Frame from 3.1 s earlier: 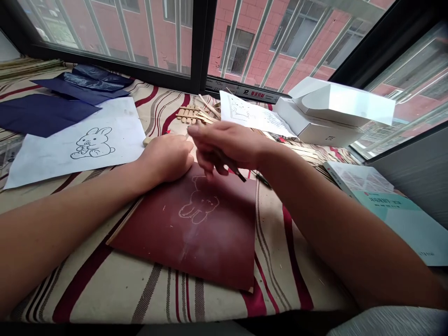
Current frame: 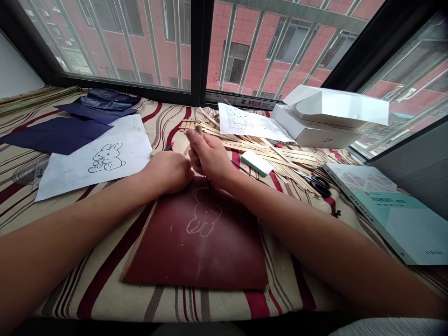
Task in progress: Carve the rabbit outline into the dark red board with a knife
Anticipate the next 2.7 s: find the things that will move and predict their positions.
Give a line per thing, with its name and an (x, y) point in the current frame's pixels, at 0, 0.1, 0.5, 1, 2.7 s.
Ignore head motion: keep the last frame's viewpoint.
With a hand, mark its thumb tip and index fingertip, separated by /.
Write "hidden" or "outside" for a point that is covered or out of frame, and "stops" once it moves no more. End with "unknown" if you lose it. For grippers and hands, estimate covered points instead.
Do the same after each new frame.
metal carving knife: (204, 157) (204, 156) (206, 152) (227, 157) (211, 158)

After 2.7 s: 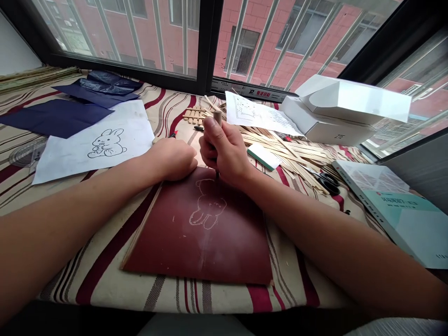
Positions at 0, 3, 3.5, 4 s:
metal carving knife: (218, 147) (200, 148) (211, 144) (219, 140)
right hand: (197, 116)/(216, 145) (176, 120)/(199, 146) (196, 120)/(207, 136) (202, 96)/(219, 133)

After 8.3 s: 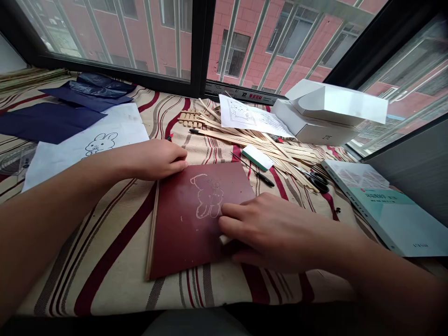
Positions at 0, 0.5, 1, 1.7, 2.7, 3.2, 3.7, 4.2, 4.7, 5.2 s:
dark red board with rabbit outline: (198, 217) (212, 210) (203, 185) (207, 197) (205, 200) (205, 199) (205, 199) (210, 196) stops
metal carving knife: (232, 242) (247, 253) (233, 213) (202, 132) (190, 137) (197, 132) (209, 131) (283, 196) stops
black-handled needle tool: (261, 176) (261, 176) hidden hidden hidden hidden hidden hidden (261, 170) (270, 130)
left hand: (185, 164)/(175, 172) (187, 166)/(174, 172) (187, 146)/(177, 155) (188, 154)/(191, 158) (180, 160)/(188, 158) (181, 157)/(190, 159) (181, 155)/(188, 157) (193, 173)/(208, 175) (195, 173)/(205, 161) (195, 165)/(195, 161)
right hand: (230, 256)/(230, 240) (242, 240)/(252, 248) (232, 207)/(234, 210) (187, 88)/(198, 120) (159, 103)/(182, 133) (175, 93)/(193, 124) (199, 102)/(205, 122) (251, 179)/(267, 185) (269, 177)/(254, 166) (259, 117)/(262, 134)

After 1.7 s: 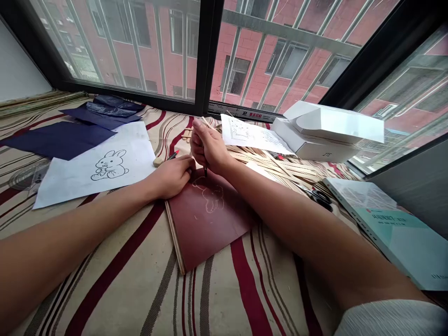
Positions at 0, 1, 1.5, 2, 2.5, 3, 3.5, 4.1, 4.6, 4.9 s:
metal carving knife: (204, 154) (192, 159) (199, 153) (211, 150) (282, 219) (282, 221) (282, 221) (282, 221) (282, 221) hidden
black-handled needle tool: hidden hidden hidden hidden hidden (261, 187) (265, 158) (234, 147) (248, 163) (252, 176)
left hand: (190, 170)/(193, 173) (182, 175)/(190, 173) (183, 173)/(192, 173) (184, 171)/(190, 171) (194, 189)/(209, 191) (196, 189)/(206, 177) (197, 182)/(197, 176) (194, 182)/(197, 177) (190, 181)/(197, 177) (190, 181)/(198, 177)
right hand: (192, 112)/(201, 140) (165, 126)/(185, 152) (180, 117)/(195, 143) (203, 122)/(207, 140) (251, 197)/(267, 204) (270, 194)/(255, 183) (257, 141)/(260, 155) (221, 110)/(226, 147) (236, 153)/(239, 168) (226, 172)/(224, 183)

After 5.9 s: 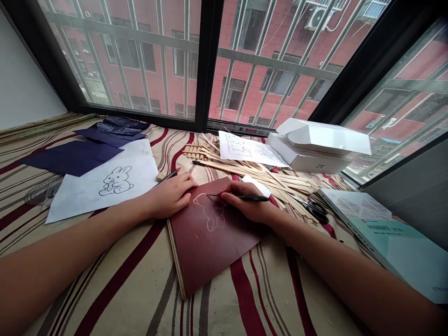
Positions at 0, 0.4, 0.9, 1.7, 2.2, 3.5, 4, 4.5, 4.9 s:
black-handled needle tool: (242, 197) (240, 196) (240, 196) (240, 195) (245, 200) (241, 207) (242, 203) stops

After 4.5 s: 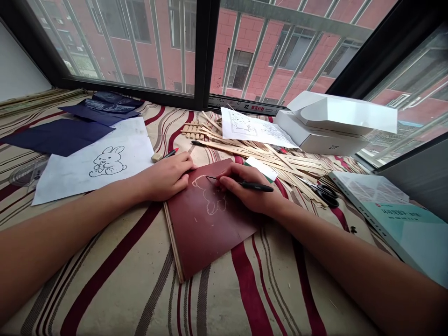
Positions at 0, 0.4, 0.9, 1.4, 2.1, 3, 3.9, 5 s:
black-handled needle tool: (244, 184) (244, 183) (248, 185) (249, 187) (244, 197) (243, 190) stops

